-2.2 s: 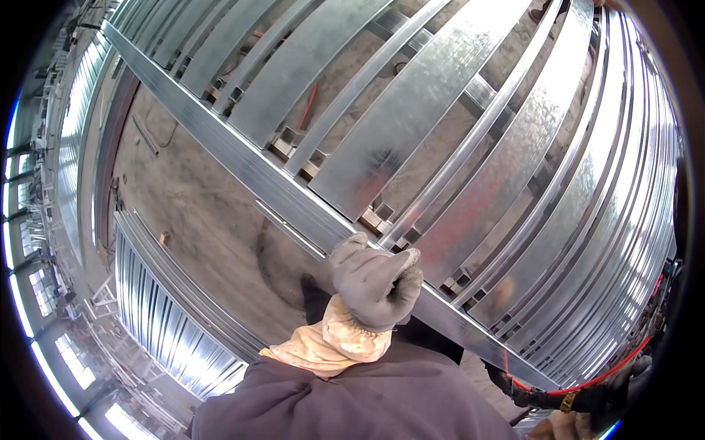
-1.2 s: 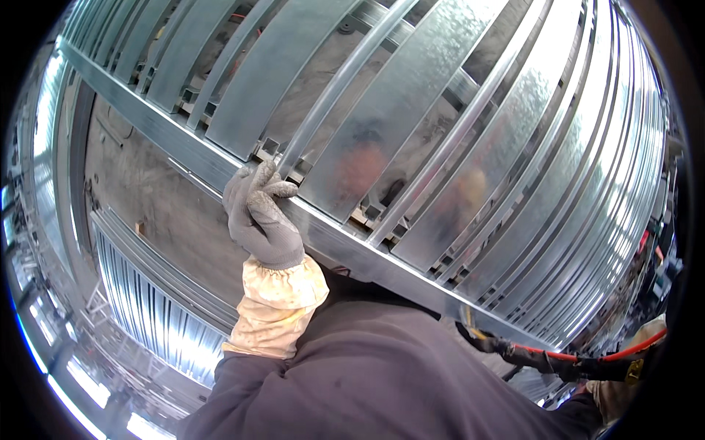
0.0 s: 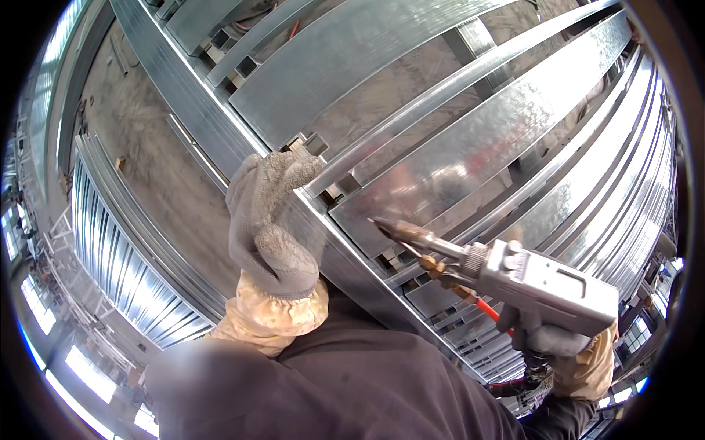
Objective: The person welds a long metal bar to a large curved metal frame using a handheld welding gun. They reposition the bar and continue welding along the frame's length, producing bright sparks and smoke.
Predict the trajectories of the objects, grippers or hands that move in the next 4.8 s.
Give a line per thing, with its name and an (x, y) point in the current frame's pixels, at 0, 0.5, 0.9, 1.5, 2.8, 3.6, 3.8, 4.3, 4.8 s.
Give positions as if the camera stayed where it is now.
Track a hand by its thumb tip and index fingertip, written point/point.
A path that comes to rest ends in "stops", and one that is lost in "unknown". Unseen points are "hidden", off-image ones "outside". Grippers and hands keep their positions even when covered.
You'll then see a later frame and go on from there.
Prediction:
silver handheld welding gun: (529, 284) (500, 262) (495, 258) (492, 264) (497, 274) stops
left hand: (272, 230)/(277, 160) (271, 229)/(275, 169) (273, 229)/(276, 168) (277, 222)/(277, 165) (268, 233)/(288, 161) (277, 226)/(294, 167) (270, 231)/(297, 169) (270, 229)/(292, 169) (278, 239)/(279, 158)
right hand: (528, 338)/(522, 268) (500, 327)/(480, 257) (501, 318)/(474, 260) (493, 322)/(476, 262) (487, 330)/(481, 271) (485, 327)/(473, 268) (484, 326)/(473, 268) (488, 324)/(483, 262) (484, 329)/(480, 257)

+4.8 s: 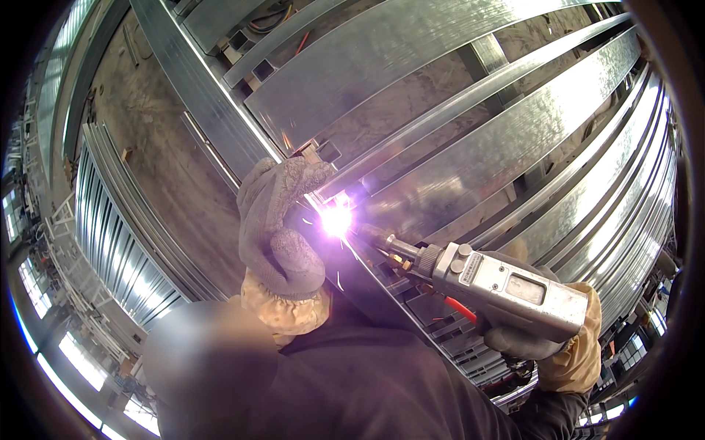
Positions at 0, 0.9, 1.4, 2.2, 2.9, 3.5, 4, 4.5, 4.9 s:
silver handheld welding gun: (499, 286) (530, 307) (509, 316) (509, 316) (511, 315) (512, 316) (512, 316) (531, 323) (536, 416)
left hand: (289, 243)/(292, 161) (290, 234)/(287, 164) (274, 237)/(280, 161) (275, 231)/(276, 161) (280, 225)/(279, 159) (281, 232)/(281, 159) (276, 230)/(278, 160) (281, 229)/(285, 160) (315, 202)/(318, 154)
right hand: (483, 340)/(483, 270) (521, 354)/(520, 294) (499, 360)/(498, 309) (497, 362)/(497, 310) (496, 360)/(496, 311) (495, 360)/(496, 304) (498, 355)/(494, 304) (521, 349)/(518, 295) outside/(510, 414)

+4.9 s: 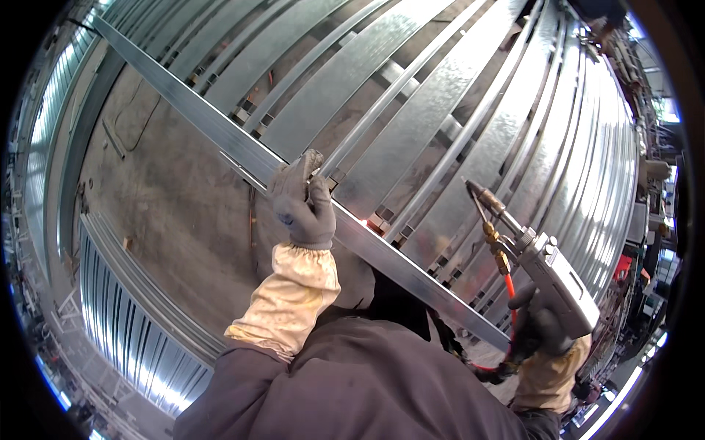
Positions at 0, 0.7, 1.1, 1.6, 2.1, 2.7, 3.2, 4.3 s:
silver handheld welding gun: (551, 275) (498, 367) (500, 322) (497, 344) (499, 348) (396, 236) (269, 158) (218, 75)
left hand: (314, 175)/(309, 153) (298, 149)/(298, 134) (276, 143)/(271, 128) (348, 175)/(340, 153) (295, 141)/(292, 112) (176, 95)/(173, 78) (162, 8)/outside outside
right hand: (537, 312)/(529, 290) (481, 364)/(486, 355) (488, 320)/(516, 302) (488, 336)/(491, 326) (493, 331)/(489, 323) (372, 227)/(399, 207) (254, 153)/(271, 149) (218, 75)/(230, 78)

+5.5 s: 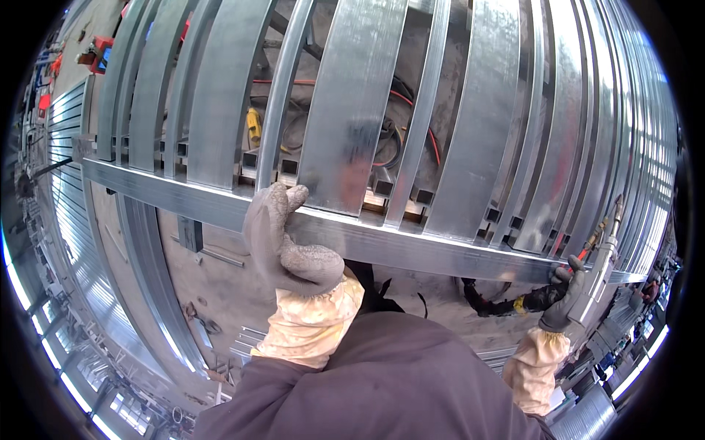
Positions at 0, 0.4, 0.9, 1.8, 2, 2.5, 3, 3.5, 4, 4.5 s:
silver handheld welding gun: (595, 275) (582, 269) (566, 249) (577, 256) (581, 277) hidden hidden hidden hidden hidden
left hand: (290, 250)/(277, 191) (304, 234)/(294, 191) (333, 197)/(316, 164) (323, 229)/(304, 185) (336, 229)/(332, 172) unknown
right hand: (580, 277)/(572, 260) (564, 265)/(571, 252) (552, 253)/(571, 243) (551, 270)/(579, 255) (549, 285)/(584, 267) unknown

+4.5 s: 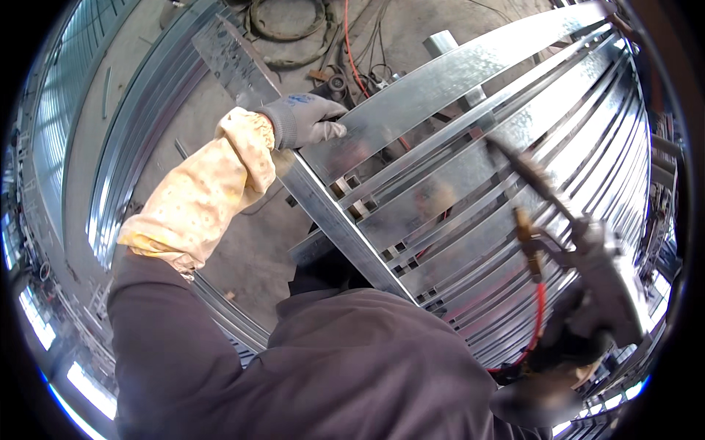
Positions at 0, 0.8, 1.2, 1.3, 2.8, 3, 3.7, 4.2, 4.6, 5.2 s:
silver handheld welding gun: (604, 275) (463, 200) (454, 196) (447, 192) (405, 170) (404, 171) (403, 172) (405, 175) (407, 178) (411, 184)
right hand: (607, 329)/(590, 278) (481, 233)/(454, 197) (470, 228)/(447, 186) (462, 227)/(441, 187) (410, 200)/(399, 182) (407, 203)/(399, 185) (403, 206)/(396, 184) (405, 209)/(397, 188) (407, 212)/(398, 188) (410, 218)/(401, 189)

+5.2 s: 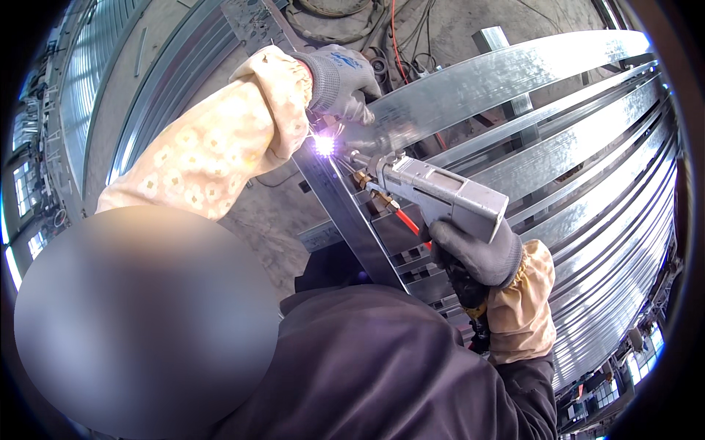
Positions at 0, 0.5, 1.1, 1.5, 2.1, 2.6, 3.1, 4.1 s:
silver handheld welding gun: (438, 190) (442, 197) (445, 206) (447, 212) (450, 221) (453, 225) (456, 195) (437, 183)
right hand: (431, 229)/(426, 193) (433, 237)/(427, 199) (438, 245)/(431, 208) (440, 253)/(434, 209) (442, 261)/(436, 224) (445, 264)/(438, 229) (447, 237)/(444, 193) (425, 219)/(424, 199)

